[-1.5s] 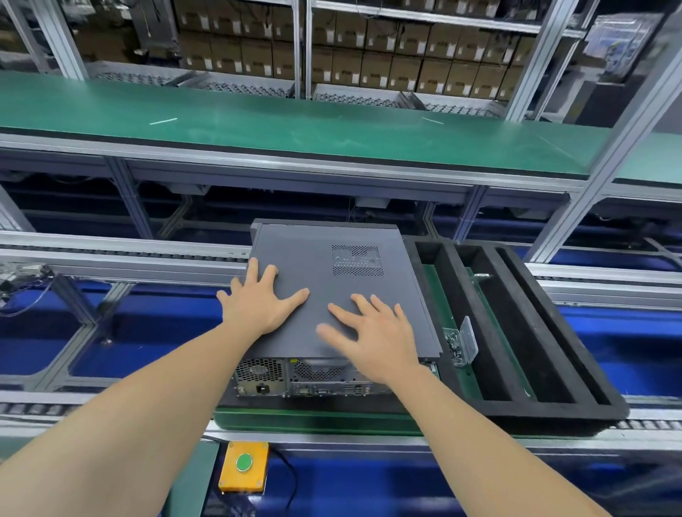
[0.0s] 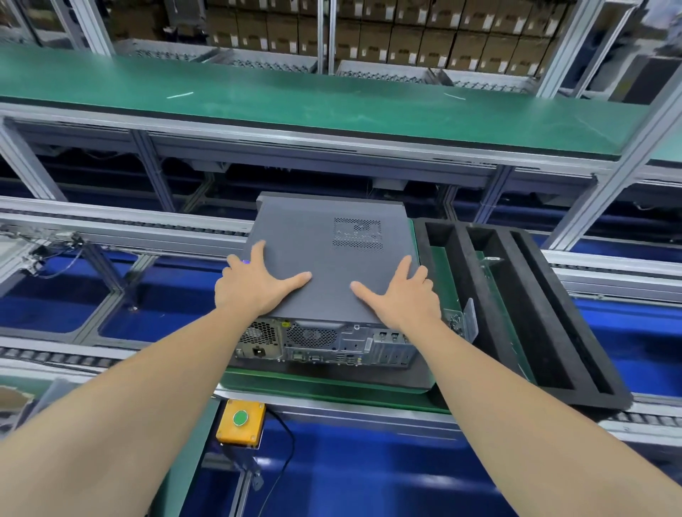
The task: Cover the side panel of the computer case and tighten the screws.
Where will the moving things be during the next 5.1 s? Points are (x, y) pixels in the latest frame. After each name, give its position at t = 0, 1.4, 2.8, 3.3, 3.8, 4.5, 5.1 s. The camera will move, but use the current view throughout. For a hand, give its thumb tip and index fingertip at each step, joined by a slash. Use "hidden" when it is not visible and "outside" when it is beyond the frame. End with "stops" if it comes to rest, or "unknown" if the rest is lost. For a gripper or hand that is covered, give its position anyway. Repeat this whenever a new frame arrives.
gray computer side panel: (328, 256) (331, 268) (286, 265) stops
left hand: (310, 272)/(262, 246) (305, 234)/(286, 218) (445, 303)/(445, 302) (432, 290)/(436, 290) (432, 291)/(436, 292) (437, 295)/(443, 293) (464, 275)/(464, 274)
right hand: (353, 283)/(410, 257) (371, 239)/(406, 224) (459, 305)/(456, 311) (452, 316)/(452, 312) (457, 322)/(451, 314) (452, 299)/(450, 304) (466, 277)/(463, 280)

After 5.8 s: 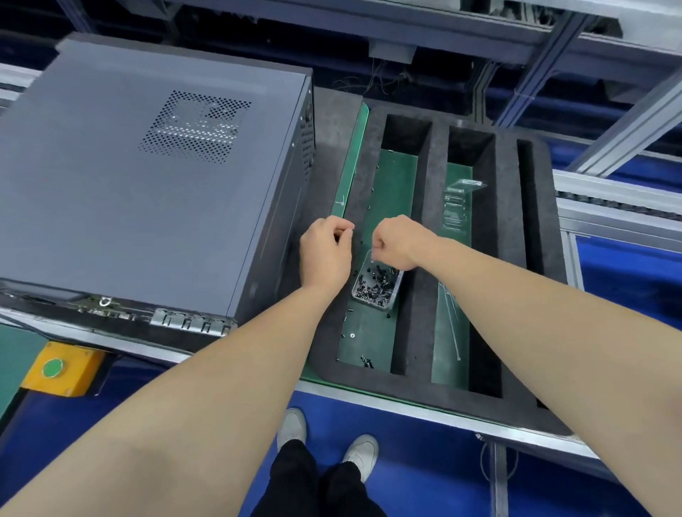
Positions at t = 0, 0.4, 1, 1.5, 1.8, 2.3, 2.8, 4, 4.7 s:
black electric screwdriver: hidden hidden hidden outside outside outside outside outside (154, 513)
small metal screw: hidden hidden hidden (342, 102) (157, 94) hidden hidden (23, 380) (157, 392)
left hand: (345, 231)/(351, 228) (340, 229)/(347, 229) (341, 228)/(349, 229) (339, 108)/(353, 116) (165, 99)/(191, 111) outside outside (42, 353)/(57, 368) (189, 360)/(186, 398)
right hand: (375, 252)/(379, 257) (386, 258)/(384, 259) (377, 245)/(382, 249) (351, 103)/(348, 110) (176, 104)/(177, 108) outside outside (11, 485)/(43, 460) (130, 464)/(163, 431)

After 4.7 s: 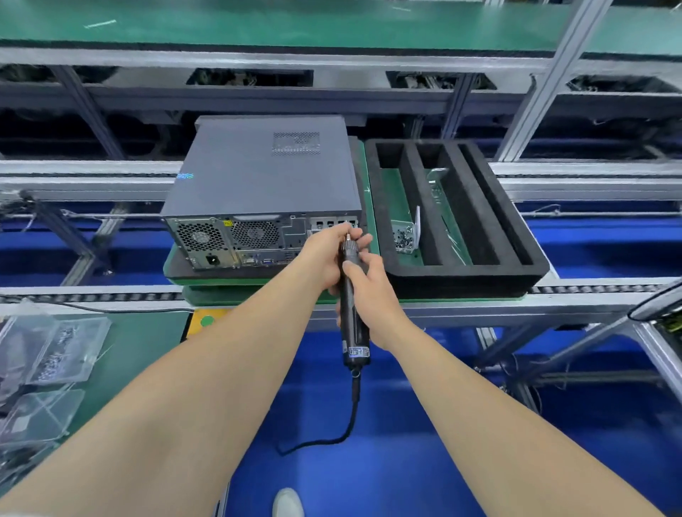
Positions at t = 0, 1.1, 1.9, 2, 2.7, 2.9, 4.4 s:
black electric screwdriver: (353, 303) (359, 290) (353, 288) (354, 288) (260, 340) (161, 382) (113, 371)
small metal screw: (348, 231) (347, 217) (344, 214) (344, 214) (344, 214) hidden hidden
left hand: (349, 229)/(359, 237) (351, 221)/(359, 224) (345, 228)/(355, 227) (344, 227)/(354, 226) (260, 275)/(264, 281) (152, 331)/(157, 342) (118, 239)/(113, 257)
right hand: (345, 264)/(349, 257) (334, 255)/(347, 250) (339, 233)/(345, 247) (338, 233)/(345, 245) (266, 285)/(267, 299) (160, 341)/(157, 341) (121, 238)/(113, 254)

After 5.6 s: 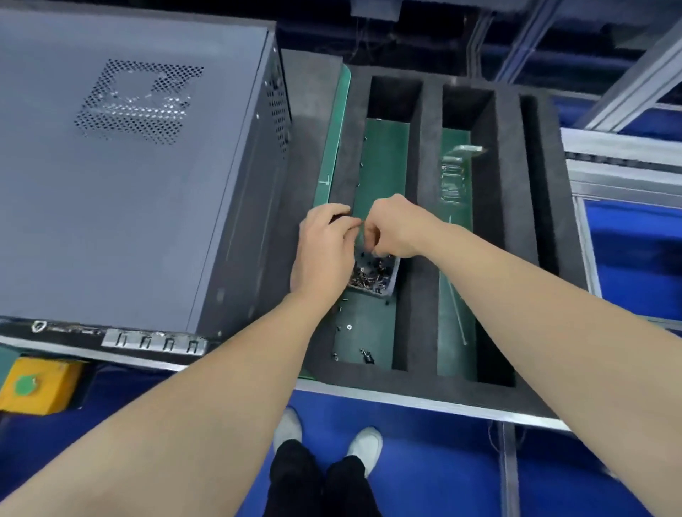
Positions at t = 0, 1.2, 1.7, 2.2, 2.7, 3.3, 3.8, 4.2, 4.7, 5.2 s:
small metal screw: hidden hidden hidden hidden (353, 167) outside hidden hidden hidden outside
left hand: (347, 231)/(354, 226) (342, 228)/(354, 223) (341, 230)/(350, 224) (351, 227)/(357, 238) (362, 176)/(376, 187) outside outside outside outside outside
right hand: (378, 247)/(372, 251) (386, 268)/(378, 259) (386, 277)/(380, 266) (379, 245)/(384, 244) (356, 178)/(361, 178) outside outside outside outside outside

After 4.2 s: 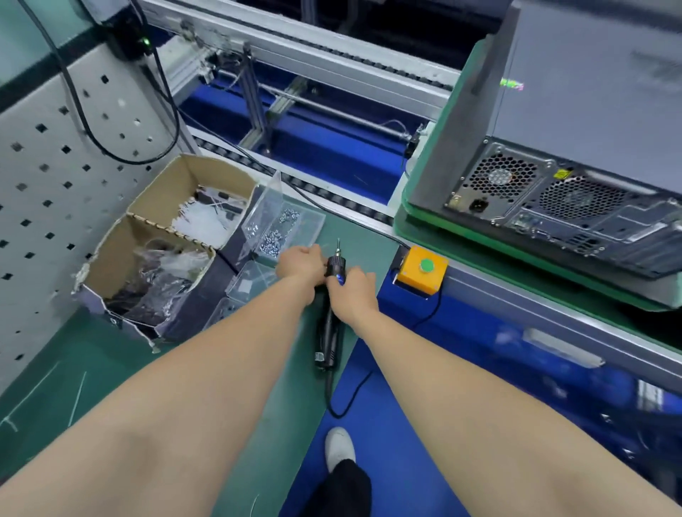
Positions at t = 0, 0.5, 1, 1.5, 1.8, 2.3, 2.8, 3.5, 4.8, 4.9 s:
black electric screwdriver: (330, 311) (420, 318) (588, 360) (622, 348) (589, 316) (555, 305) (542, 279) (537, 275) (512, 286) (490, 294)
small metal screw: hidden hidden (534, 237) (567, 225) (560, 214) (548, 196) (564, 175) (568, 173) hidden hidden
left hand: (317, 251)/(324, 260) (398, 215)/(409, 226) (529, 225)/(543, 237) (559, 209)/(579, 229) (542, 189)/(559, 205) (543, 183)/(549, 193) (560, 179)/(568, 183) (564, 173)/(575, 181) (542, 205)/(558, 210) (515, 212)/(526, 230)
right hand: (334, 278)/(344, 283) (408, 274)/(411, 264) (559, 299)/(558, 294) (593, 286)/(596, 281) (566, 263)/(572, 260) (558, 248)/(556, 242) (527, 276)/(558, 219) (518, 283)/(563, 206) (552, 249)/(547, 227) (532, 251)/(527, 235)

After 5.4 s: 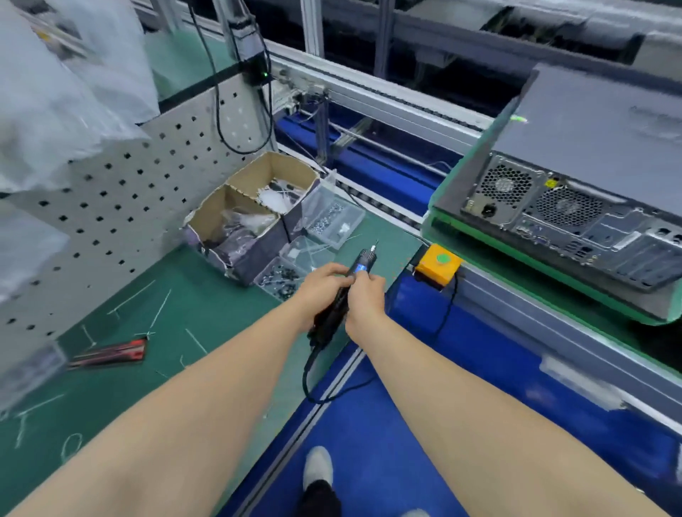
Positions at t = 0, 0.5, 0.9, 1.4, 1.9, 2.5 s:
black electric screwdriver: (340, 298) (323, 304) (325, 308) (332, 275) stops
left hand: (355, 283)/(355, 277) (324, 298)/(333, 293) (323, 294)/(327, 281) (402, 251)/(404, 250) (434, 255)/(433, 256) (445, 270)/(445, 272)
right hand: (360, 272)/(357, 276) (331, 287)/(333, 290) (333, 289)/(338, 294) (423, 254)/(423, 258) (442, 260)/(454, 266) (453, 281)/(454, 280)

